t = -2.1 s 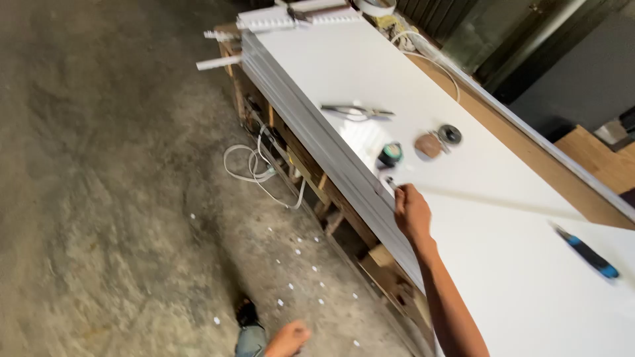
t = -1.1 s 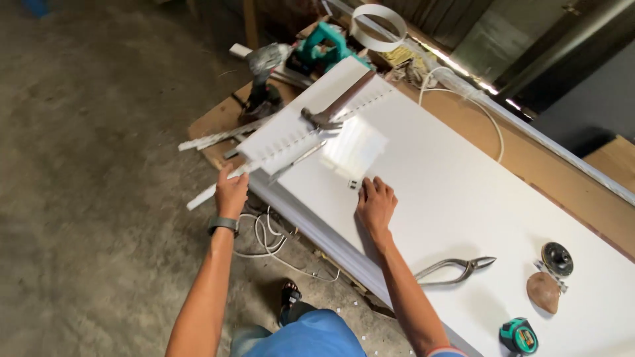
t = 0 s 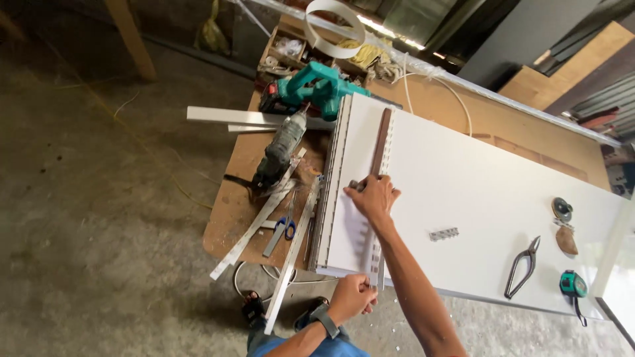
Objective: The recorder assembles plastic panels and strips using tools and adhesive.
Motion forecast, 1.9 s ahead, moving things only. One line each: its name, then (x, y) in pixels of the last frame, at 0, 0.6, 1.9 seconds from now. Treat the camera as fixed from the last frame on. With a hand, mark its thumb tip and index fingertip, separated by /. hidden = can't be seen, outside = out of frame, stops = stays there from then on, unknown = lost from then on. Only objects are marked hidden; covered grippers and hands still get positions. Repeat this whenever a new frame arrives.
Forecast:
white notched plastic strip: (384, 174) (399, 223) (413, 227)
claw hammer with wooden handle: (379, 154) (367, 160) (367, 160)
white plastic edge strip: (294, 253) (294, 253) (289, 228)
left hand: (376, 291)/(375, 291) (358, 314)/(353, 314) (266, 260)/(274, 264)
right hand: (346, 191)/(363, 188) (418, 218)/(429, 215) (404, 234)/(423, 222)

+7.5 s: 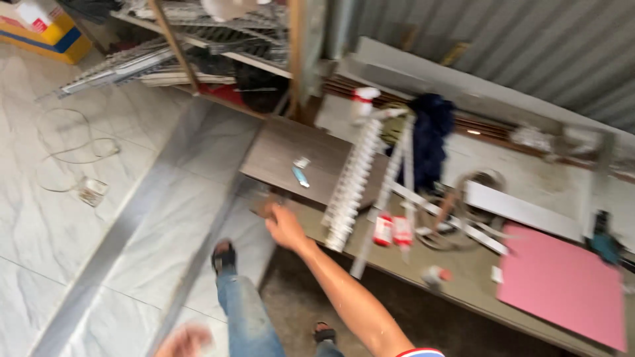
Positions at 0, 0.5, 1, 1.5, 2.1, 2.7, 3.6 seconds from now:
bundle of notched plastic strips: (117, 67) (117, 67) (117, 67) (131, 73) (142, 77) (149, 93) (140, 79)
left hand: (184, 329)/(204, 329) (119, 123)/(99, 104) (105, 80)/(93, 67) (112, 103)/(103, 92) (135, 104)/(145, 113) (152, 111)/(165, 118) (134, 116)/(134, 112)
right hand: (267, 222)/(268, 209) (296, 173)/(324, 163) (336, 215)/(361, 208) (320, 205)/(347, 192) (297, 178)/(326, 167) (142, 123)/(164, 128) (156, 113)/(167, 113)

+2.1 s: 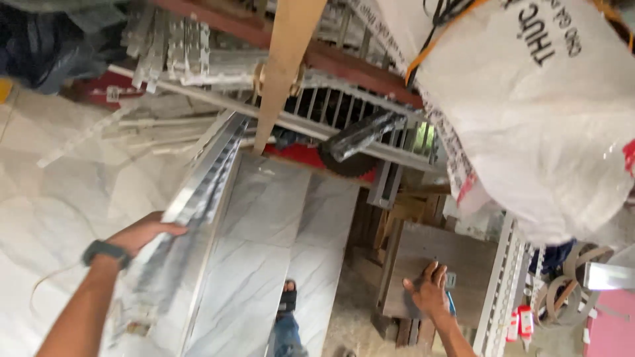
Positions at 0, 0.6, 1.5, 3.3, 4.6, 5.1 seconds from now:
bundle of notched plastic strips: (193, 198) (217, 229) (214, 234) hidden hidden hidden
left hand: (183, 230)/(187, 221) (211, 234)/(224, 229) (222, 292)/(220, 286) outside outside outside
right hand: (405, 280)/(436, 262) (208, 265)/(231, 250) (232, 252)/(235, 234) outside outside outside

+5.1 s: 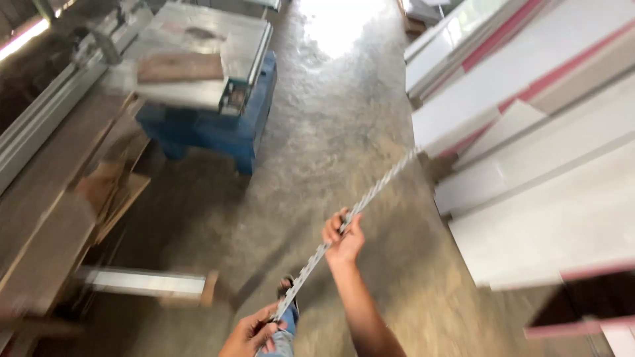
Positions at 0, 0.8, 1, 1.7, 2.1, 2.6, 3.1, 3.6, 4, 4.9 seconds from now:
long gray notched strip: (345, 226) (369, 15) outside outside outside outside outside outside outside outside
left hand: (275, 322)/(282, 307) (318, 51)/(321, 50) (286, 47)/(284, 44) outside outside outside outside outside outside outside
right hand: (361, 213)/(344, 212) (364, 21)/(362, 19) (352, 4)/(350, 7) outside outside outside outside outside outside outside

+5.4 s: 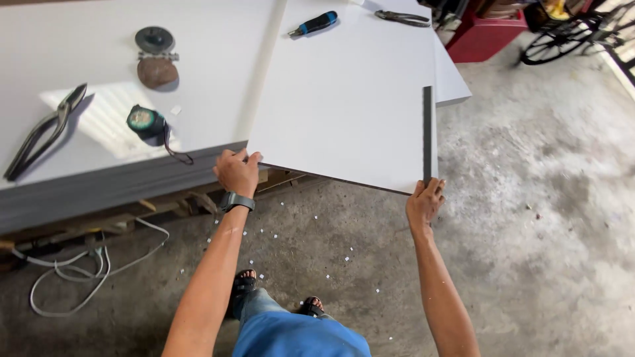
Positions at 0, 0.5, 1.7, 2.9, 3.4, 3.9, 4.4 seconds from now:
long gray notched strip: (428, 164) (375, 211) (369, 195) (362, 193) (351, 192) (346, 189) (357, 191)
white plastic panel: (352, 89) (361, 103) (361, 103) (359, 112) (353, 116) (352, 121) (364, 114)
left hand: (258, 155)/(246, 152) (249, 190)/(245, 181) (272, 176)/(253, 173) (259, 175)/(238, 168) stops
right hand: (420, 182)/(429, 181) (371, 205)/(369, 199) (349, 199)/(344, 187) (418, 204)/(437, 183) (425, 207)/(437, 183) (426, 207)/(436, 185) (426, 212)/(437, 190)

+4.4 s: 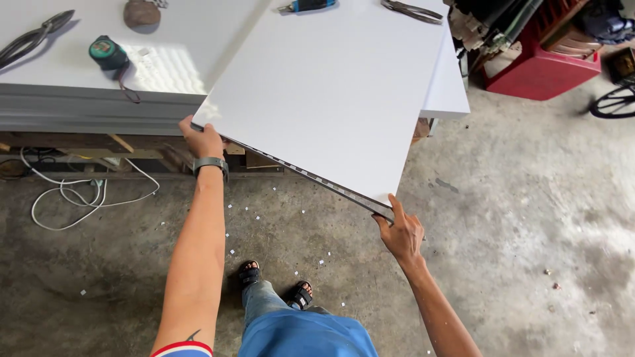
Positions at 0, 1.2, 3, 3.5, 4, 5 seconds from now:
white plastic panel: (327, 94) (329, 89) hidden hidden (321, 94) (307, 84)
metal slip-joint pliers: (412, 11) (412, 11) (412, 11) (412, 11) (394, 36) (201, 191)
right hand: (373, 217)/(390, 197) (380, 233)/(400, 211) (297, 100)/(315, 87) (393, 48)/(417, 28) (389, 43)/(405, 46) (209, 194)/(215, 193)

